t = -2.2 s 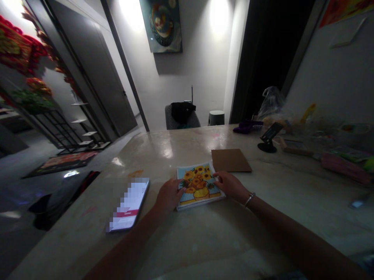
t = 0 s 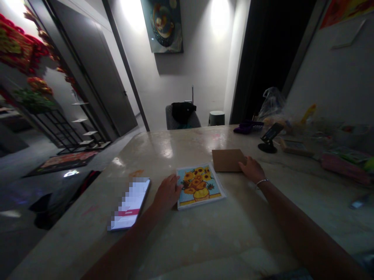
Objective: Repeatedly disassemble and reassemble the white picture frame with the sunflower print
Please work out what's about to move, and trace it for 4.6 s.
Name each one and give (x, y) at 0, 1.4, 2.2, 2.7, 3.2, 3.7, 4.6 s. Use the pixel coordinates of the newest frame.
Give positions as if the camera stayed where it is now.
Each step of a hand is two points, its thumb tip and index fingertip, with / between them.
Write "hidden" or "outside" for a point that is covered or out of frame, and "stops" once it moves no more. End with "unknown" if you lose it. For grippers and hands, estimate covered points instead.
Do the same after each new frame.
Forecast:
brown backing board with stand: (230, 160) (228, 151) (205, 174) (200, 176) (202, 178) (201, 183) (201, 185)
left hand: (180, 185)/(180, 177) (183, 187)/(181, 180) (189, 180)/(192, 182) (186, 178)/(187, 178) (182, 179)/(181, 174) (179, 185)/(182, 174) (178, 185)/(184, 178)
right hand: (239, 163)/(246, 157) (232, 157)/(227, 160) (208, 191)/(197, 180) (209, 187)/(208, 190) (218, 171)/(216, 166) (216, 175)/(214, 167) (217, 177)/(212, 173)

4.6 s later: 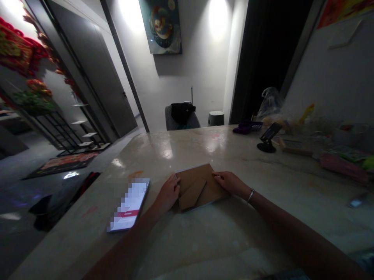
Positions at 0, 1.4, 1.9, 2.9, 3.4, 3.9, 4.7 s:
left hand: (177, 186)/(183, 179) (182, 220)/(182, 184) (183, 214)/(183, 184) (179, 204)/(184, 187) (176, 201)/(182, 181) (181, 199)/(183, 178) (179, 179)/(179, 174)
right hand: (216, 177)/(211, 173) (220, 202)/(212, 178) (217, 200)/(211, 179) (217, 191)/(212, 175) (216, 189)/(212, 176) (210, 189)/(206, 175) (208, 188)/(205, 177)

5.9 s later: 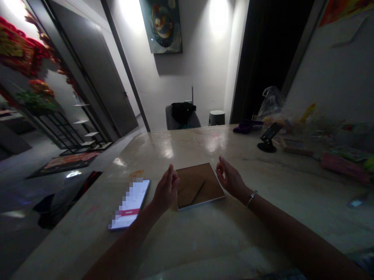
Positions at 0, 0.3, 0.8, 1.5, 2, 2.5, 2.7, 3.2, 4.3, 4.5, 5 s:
white picture frame: (199, 187) (199, 187) (199, 187) (199, 188) (199, 181) (204, 173) (202, 176) (202, 185) (203, 190) stops
brown backing board with stand: (199, 185) (199, 185) (198, 184) (198, 187) (199, 178) (226, 163) (226, 168) hidden hidden hidden hidden
left hand: (178, 181)/(171, 167) (182, 185)/(179, 168) (184, 180)/(184, 168) (184, 178)/(188, 172) (177, 176)/(175, 166) (192, 183)/(186, 171) (192, 184)/(187, 172) (185, 185)/(183, 178) (178, 174)/(183, 189) (176, 174)/(183, 188) (185, 187)/(184, 182)
right hand: (218, 173)/(220, 157) (216, 177)/(212, 160) (200, 196)/(195, 179) (203, 187)/(195, 178) (211, 169)/(209, 175) (212, 171)/(202, 174) (211, 172)/(203, 174) (224, 163)/(220, 164) (220, 166)/(221, 183) (222, 164)/(220, 181) (215, 173)/(215, 176)

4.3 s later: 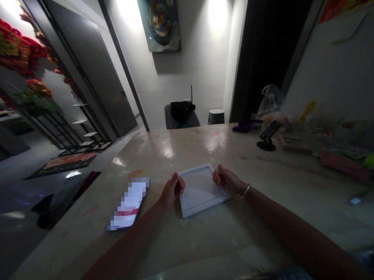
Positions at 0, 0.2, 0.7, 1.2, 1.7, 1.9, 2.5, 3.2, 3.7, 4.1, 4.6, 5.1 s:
white picture frame: (202, 189) (202, 189) (202, 188) (203, 176) (202, 175) (202, 175) (194, 178) (201, 180) (203, 181) (203, 181) (204, 180) (200, 195)
brown backing board with stand: hidden hidden hidden (222, 190) (211, 185) (206, 182) (193, 176) (199, 177) (202, 178) (201, 179) (202, 178) (199, 194)
left hand: (176, 173)/(182, 188) (174, 173)/(181, 188) (183, 186)/(183, 182) (194, 189)/(193, 179) (196, 191)/(195, 178) (197, 190)/(195, 177) (181, 179)/(189, 177) (187, 179)/(192, 180) (189, 180)/(194, 178) (191, 188)/(194, 176) (191, 196)/(192, 174) (181, 176)/(184, 171)
right hand: (219, 165)/(220, 182) (221, 163)/(219, 181) (214, 172)/(214, 175) (217, 163)/(209, 161) (213, 180)/(205, 164) (213, 180)/(205, 164) (198, 201)/(192, 178) (206, 184)/(201, 173) (206, 187)/(200, 174) (210, 175)/(205, 167) (210, 174)/(207, 170) (205, 183)/(202, 182)

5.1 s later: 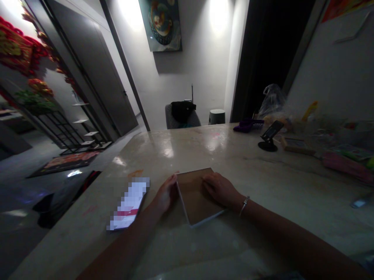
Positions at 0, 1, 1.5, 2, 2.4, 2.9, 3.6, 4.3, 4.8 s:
white picture frame: (200, 197) (201, 198) (199, 199) (202, 198) (201, 201) (204, 206) (203, 209) (195, 193) (194, 191)
brown backing board with stand: (199, 195) (200, 196) (198, 196) (201, 191) (201, 193) (203, 201) (202, 192) (231, 163) (233, 162)
left hand: (181, 177)/(184, 172) (179, 176)/(180, 172) (178, 176)/(179, 172) (187, 180)/(193, 179) (185, 179)/(190, 177) (184, 186)/(185, 174) (181, 179)/(179, 172) (177, 179)/(172, 171) (177, 183)/(175, 171)
right hand: (206, 185)/(203, 183) (204, 184)/(199, 183) (206, 181)/(201, 180) (206, 181)/(201, 179) (205, 184)/(201, 181) (204, 189)/(201, 189) (206, 181)/(202, 178) (234, 159)/(229, 158) (235, 162)/(233, 159)

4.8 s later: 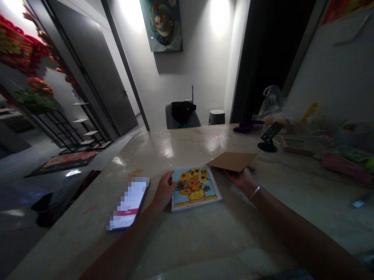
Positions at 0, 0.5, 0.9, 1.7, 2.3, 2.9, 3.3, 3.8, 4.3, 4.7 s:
sunflower print: (194, 187) (194, 187) (194, 187) (194, 186) (194, 185) (193, 184) (193, 181) (196, 180) (203, 169) (196, 167)
right hand: (236, 161)/(234, 158) (228, 170)/(229, 164) (227, 171)/(226, 168) (208, 186)/(207, 183) (204, 197)/(203, 181) (204, 196)/(201, 180) (201, 202)/(197, 179) (210, 177)/(204, 170) (215, 173)/(212, 169) (207, 182)/(203, 178)

